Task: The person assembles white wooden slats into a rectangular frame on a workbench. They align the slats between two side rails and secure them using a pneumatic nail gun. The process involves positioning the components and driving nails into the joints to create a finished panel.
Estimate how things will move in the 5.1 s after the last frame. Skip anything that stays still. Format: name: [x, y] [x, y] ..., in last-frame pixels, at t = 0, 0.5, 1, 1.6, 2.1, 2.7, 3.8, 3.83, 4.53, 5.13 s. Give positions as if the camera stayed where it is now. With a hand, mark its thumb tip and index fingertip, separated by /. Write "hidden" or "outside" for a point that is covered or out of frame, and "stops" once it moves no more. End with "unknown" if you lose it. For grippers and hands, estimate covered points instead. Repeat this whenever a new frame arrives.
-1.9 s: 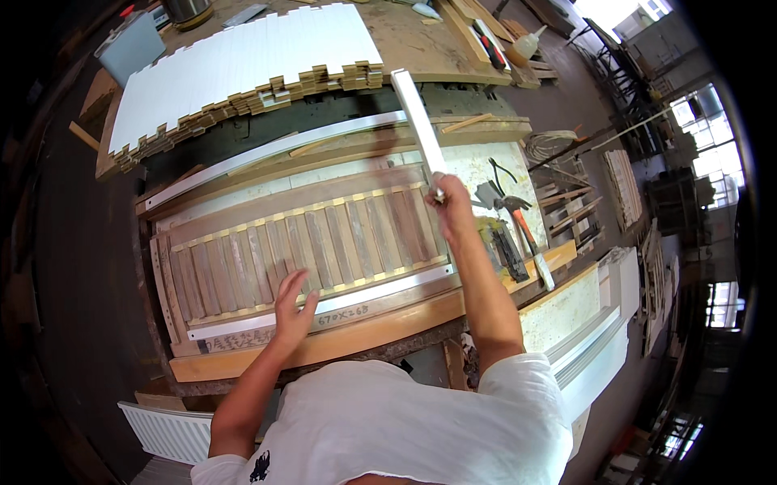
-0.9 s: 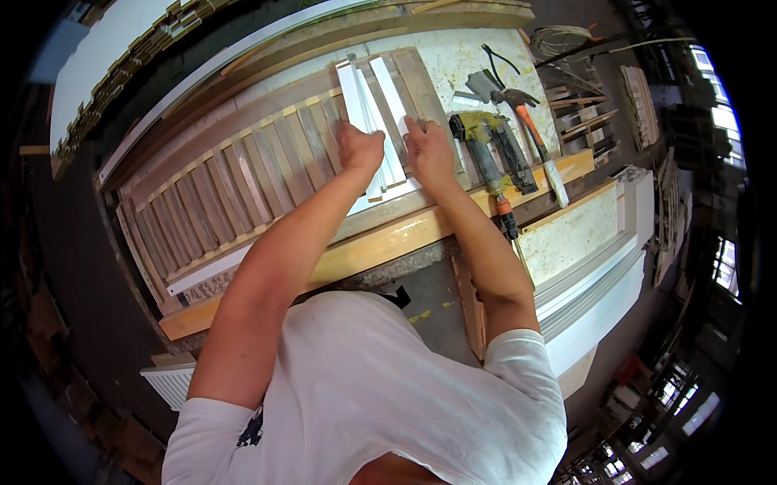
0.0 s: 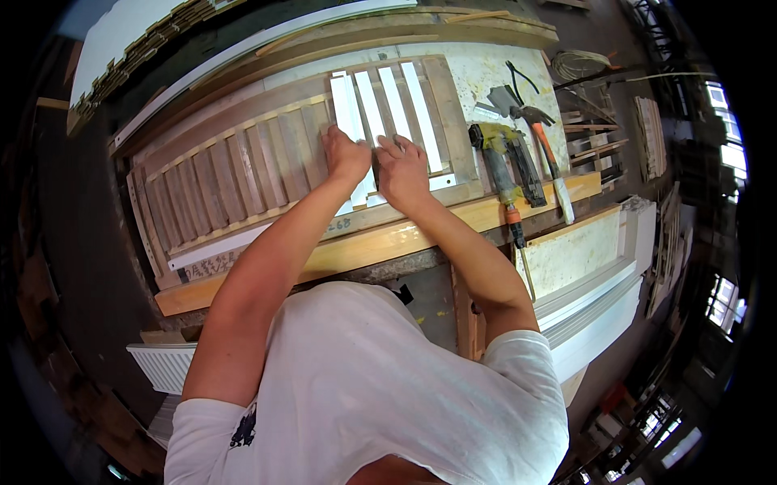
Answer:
bundle of white slats: [354, 136] [322, 144] [308, 149] [355, 135] [361, 134] stops
bundle of white slats: hidden hidden hidden hidden hidden hidden [257, 171] [257, 171] [248, 159] [233, 170]
left hand: [361, 141]/[337, 128] [336, 147]/[318, 139] [316, 152]/[304, 143] [293, 161]/[268, 136] [297, 158]/[282, 134] [310, 166]/[293, 137] [267, 181]/[263, 176] [266, 180]/[262, 176] [255, 172]/[237, 165] [240, 180]/[220, 171]
right hand: [381, 168]/[379, 143] [351, 165]/[347, 135] [355, 167]/[351, 139] [316, 187]/[316, 153] [318, 212]/[313, 183] outside [277, 191]/[284, 200] [277, 188]/[284, 197] [277, 192]/[278, 165] [255, 217]/[249, 181]

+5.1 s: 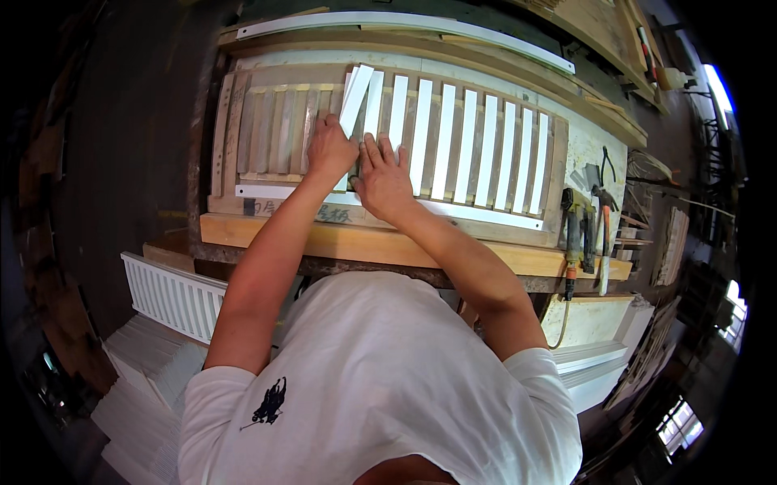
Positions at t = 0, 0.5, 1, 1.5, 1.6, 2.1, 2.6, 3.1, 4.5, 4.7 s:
bundle of white slats: [346, 126] [323, 125] [299, 128] [274, 128] [279, 127] [305, 129] [325, 140] stops
long white rail with end holes: [415, 21] [415, 21] [415, 21] [415, 21] [415, 21] [415, 21] [415, 21] [409, 28] [420, 78] [421, 78]
left hand: [353, 139]/[332, 121] [328, 133]/[308, 122] [301, 137]/[285, 128] [278, 134]/[264, 125] [282, 136]/[267, 125] [259, 140]/[255, 124] [259, 146]/[254, 130] [240, 40]/[231, 36] [285, 74]/[284, 63] [286, 74]/[286, 63]
right hand: [356, 182]/[365, 145] [333, 184]/[338, 144] [311, 191]/[317, 154] [294, 184]/[291, 149] [295, 186]/[293, 152] [293, 186]/[293, 152] [328, 190]/[328, 157] [562, 67]/[571, 67] [555, 120]/[545, 111] [551, 115]/[544, 109]

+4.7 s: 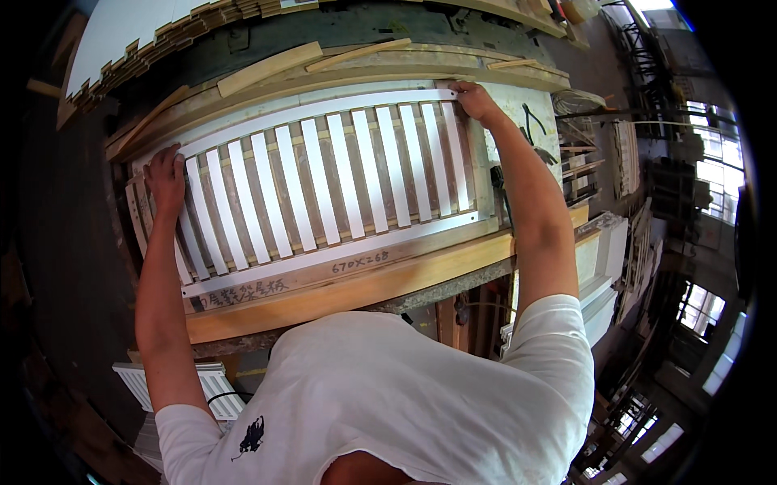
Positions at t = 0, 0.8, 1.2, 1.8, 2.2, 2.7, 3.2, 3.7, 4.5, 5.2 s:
long white rail with end holes: [307, 110] [286, 119] [304, 113] [303, 112] [303, 109] [299, 112] stops
left hand: [179, 158]/[176, 145] [196, 158]/[189, 145] [281, 130]/[271, 111] [303, 118]/[299, 105] [299, 114]/[302, 100] [306, 119]/[304, 100] [308, 118]/[305, 100] [314, 129]/[305, 105] [351, 180]/[331, 142] [348, 201]/[334, 163]
right hand: [457, 93]/[449, 89] [444, 92]/[444, 91] [455, 91]/[448, 84] [470, 97]/[464, 88] [454, 96]/[449, 90] [452, 97]/[449, 87] [365, 163]/[392, 127] [406, 148]/[437, 123] [427, 150]/[451, 129] [415, 151]/[444, 129]

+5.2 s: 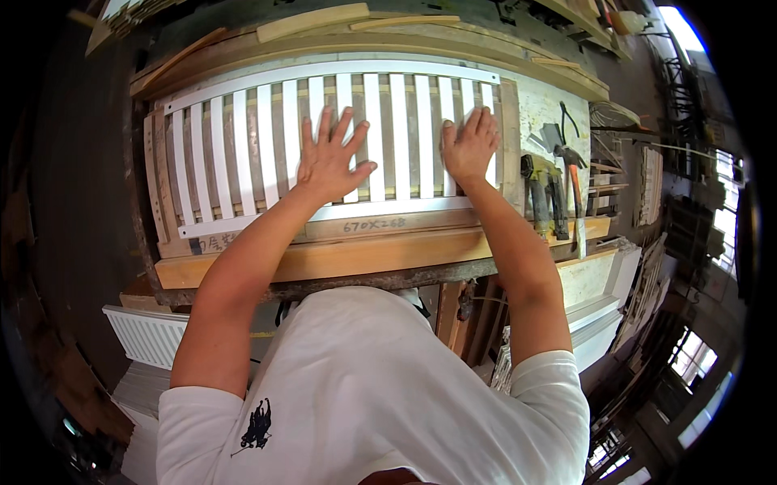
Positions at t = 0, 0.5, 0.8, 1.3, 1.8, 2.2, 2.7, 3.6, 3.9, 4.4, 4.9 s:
yellow-green pneumatic nail gun: [541, 192] [538, 188] [557, 176] [486, 178] [481, 180] [529, 153] [522, 116] [504, 107] [503, 106] [501, 107] [483, 102]
left hand: [372, 163]/[364, 122] [364, 164]/[358, 124] [373, 162]/[366, 122] [454, 223]/[435, 154] [448, 222]/[441, 157] [504, 174]/[497, 145] [502, 138]/[493, 122] [488, 131]/[477, 122] [487, 131]/[478, 122] [484, 133]/[478, 121] [470, 128]/[463, 120]
right hand: [448, 125]/[479, 110] [529, 185]/[547, 165] [552, 181]/[564, 173] [501, 174]/[484, 146] [491, 173]/[476, 149] [523, 153]/[518, 145] [511, 105]/[511, 112] [494, 109]/[487, 105] [494, 109]/[487, 103] [490, 105]/[491, 108] [473, 104]/[466, 96]

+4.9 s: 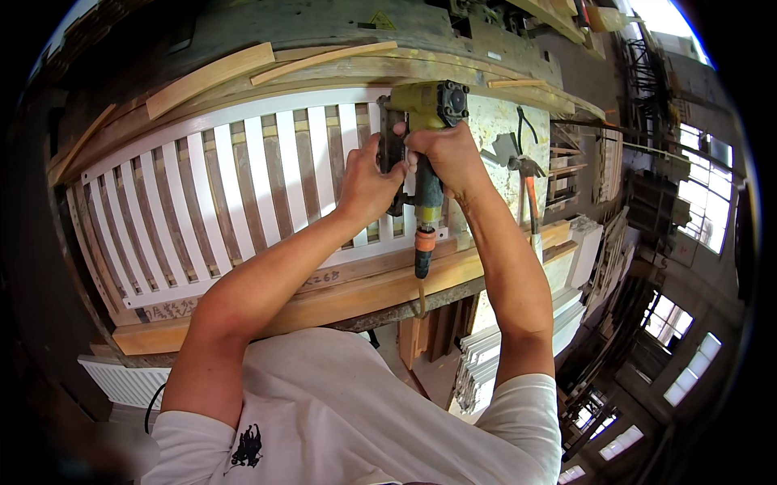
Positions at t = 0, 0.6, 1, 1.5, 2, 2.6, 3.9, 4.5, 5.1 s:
yellow-green pneumatic nail gun: [421, 133] [418, 134] [416, 132] [393, 133] [368, 132] [341, 132] [303, 135] [289, 137] [306, 144]
left hand: [407, 159]/[399, 147] [401, 164]/[396, 147] [403, 160]/[394, 142] [379, 163]/[372, 145] [356, 166]/[351, 143] [334, 168]/[325, 140] [306, 165]/[297, 145] [292, 163]/[282, 143] [312, 174]/[302, 155]
right hand: [408, 138]/[401, 126] [407, 138]/[399, 128] [404, 140]/[397, 130] [377, 142]/[371, 132] [351, 145]/[344, 134] [322, 148]/[316, 137] [273, 149]/[273, 145] [267, 149]/[264, 142] [283, 158]/[280, 152]

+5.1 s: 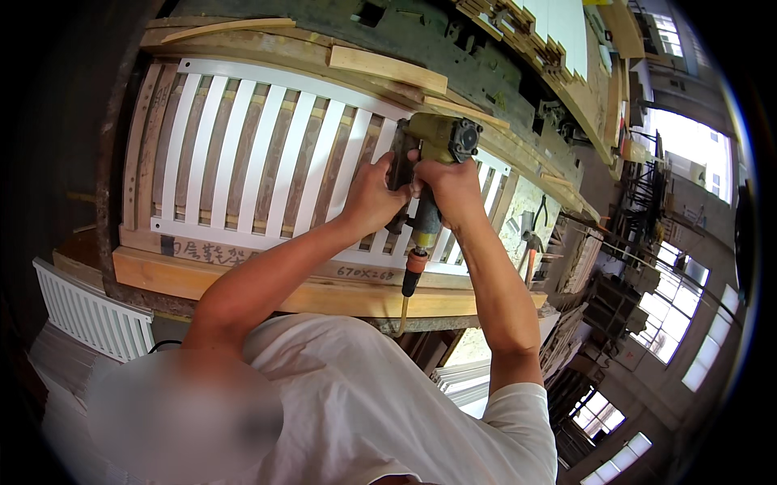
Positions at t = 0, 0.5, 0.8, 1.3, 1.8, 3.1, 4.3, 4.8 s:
yellow-green pneumatic nail gun: [430, 164] [418, 153] [408, 145] [401, 142] [380, 133] [353, 121] [314, 104] [316, 109]
left hand: [415, 187]/[409, 168] [400, 179]/[394, 158] [389, 173]/[387, 150] [386, 170]/[382, 152] [367, 159]/[362, 142] [344, 156]/[340, 131] [311, 140]/[307, 114] [313, 141]/[307, 118]
right hand: [421, 166]/[416, 160] [406, 156]/[400, 151] [394, 148]/[387, 142] [385, 142]/[383, 145] [362, 135]/[359, 132] [326, 119]/[328, 126] [290, 111]/[289, 107] [292, 113]/[292, 111]

